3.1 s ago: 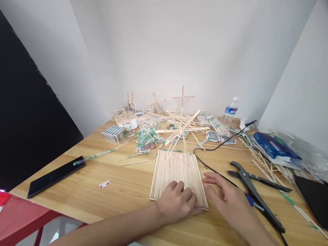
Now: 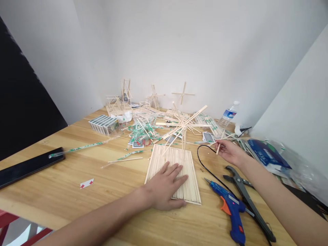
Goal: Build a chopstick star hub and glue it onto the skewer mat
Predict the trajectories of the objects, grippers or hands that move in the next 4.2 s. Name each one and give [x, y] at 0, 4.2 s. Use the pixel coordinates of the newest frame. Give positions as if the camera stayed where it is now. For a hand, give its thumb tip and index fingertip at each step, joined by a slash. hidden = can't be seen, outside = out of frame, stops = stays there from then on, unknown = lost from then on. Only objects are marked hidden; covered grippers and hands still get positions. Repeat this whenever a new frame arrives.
left hand: [188, 207]/[187, 177] [198, 196]/[195, 198]

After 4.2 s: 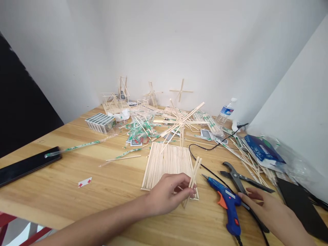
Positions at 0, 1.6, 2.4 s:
gray cutting pliers: [239, 184] [253, 187] [261, 180]
pair of wooden chopsticks: [192, 182] [190, 192] [218, 180]
right hand: [240, 190]/[243, 193] [243, 208]/[235, 199] [223, 172]/[230, 172]

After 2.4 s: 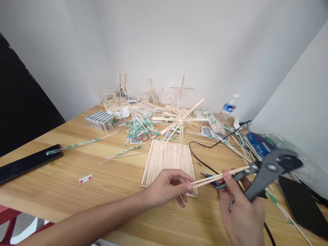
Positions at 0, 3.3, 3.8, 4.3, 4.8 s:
gray cutting pliers: [262, 178] hidden hidden hidden [195, 190]
pair of wooden chopsticks: [218, 178] [196, 169] stops
left hand: [197, 187]/[194, 186] [185, 166]/[177, 170] stops

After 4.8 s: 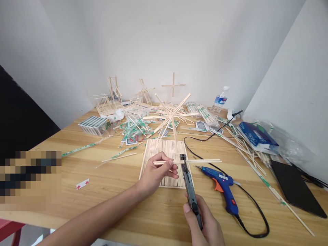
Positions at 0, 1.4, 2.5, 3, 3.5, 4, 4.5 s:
pair of wooden chopsticks: [187, 161] [188, 162] [187, 162] [184, 165] [181, 165] [178, 165] [176, 164]
left hand: [176, 160]/[170, 164] [177, 162]/[171, 165] [177, 162]/[171, 166] [179, 166]/[173, 170] [178, 166]/[173, 171] [175, 167]/[170, 172] [174, 166]/[169, 170]
right hand: [186, 200]/[183, 197] [188, 200]/[184, 195] [186, 195]/[185, 204] [188, 197]/[190, 215] [185, 194]/[194, 219] [186, 193]/[197, 217] [187, 196]/[198, 215]

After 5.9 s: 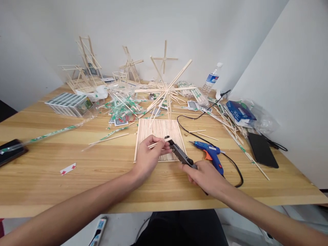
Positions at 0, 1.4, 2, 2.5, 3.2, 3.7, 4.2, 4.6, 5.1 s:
gray cutting pliers: [183, 156] [219, 130] stops
short cut chopstick piece: hidden [161, 137] [165, 138] [165, 138] [165, 143] [166, 143] [163, 142] [163, 137] [162, 137]
short cut chopstick piece: [208, 137] hidden hidden hidden [194, 124] [173, 138] [173, 139] stops
left hand: [168, 139]/[162, 144] [154, 135]/[159, 136] [157, 134]/[160, 134] [161, 138]/[162, 138] [158, 142]/[156, 143] [159, 140]/[159, 141] [156, 140]/[157, 144] [156, 135]/[157, 139] [154, 136]/[156, 139]
right hand: [182, 164]/[192, 180] [223, 135]/[226, 131] unknown

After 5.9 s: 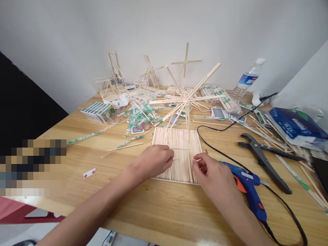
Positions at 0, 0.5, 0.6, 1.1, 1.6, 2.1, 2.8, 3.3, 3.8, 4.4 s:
short cut chopstick piece: [175, 159] [165, 154] [164, 154] [165, 154] [165, 156] stops
left hand: [169, 158]/[168, 163] [161, 158]/[159, 164] [160, 157]/[159, 164] [163, 154]/[160, 161] [168, 162]/[167, 145] [166, 173]/[169, 150] [166, 171]/[168, 150] [165, 169]/[168, 149] [163, 177]/[169, 144] [164, 173]/[170, 141]
right hand: [195, 162]/[193, 162] [193, 162]/[191, 165] [193, 162]/[190, 165] [192, 162]/[191, 165] [194, 158]/[190, 149] [192, 161]/[185, 153] [191, 162]/[185, 154] [190, 161]/[187, 151] [195, 159]/[191, 148] [191, 158]/[188, 146]

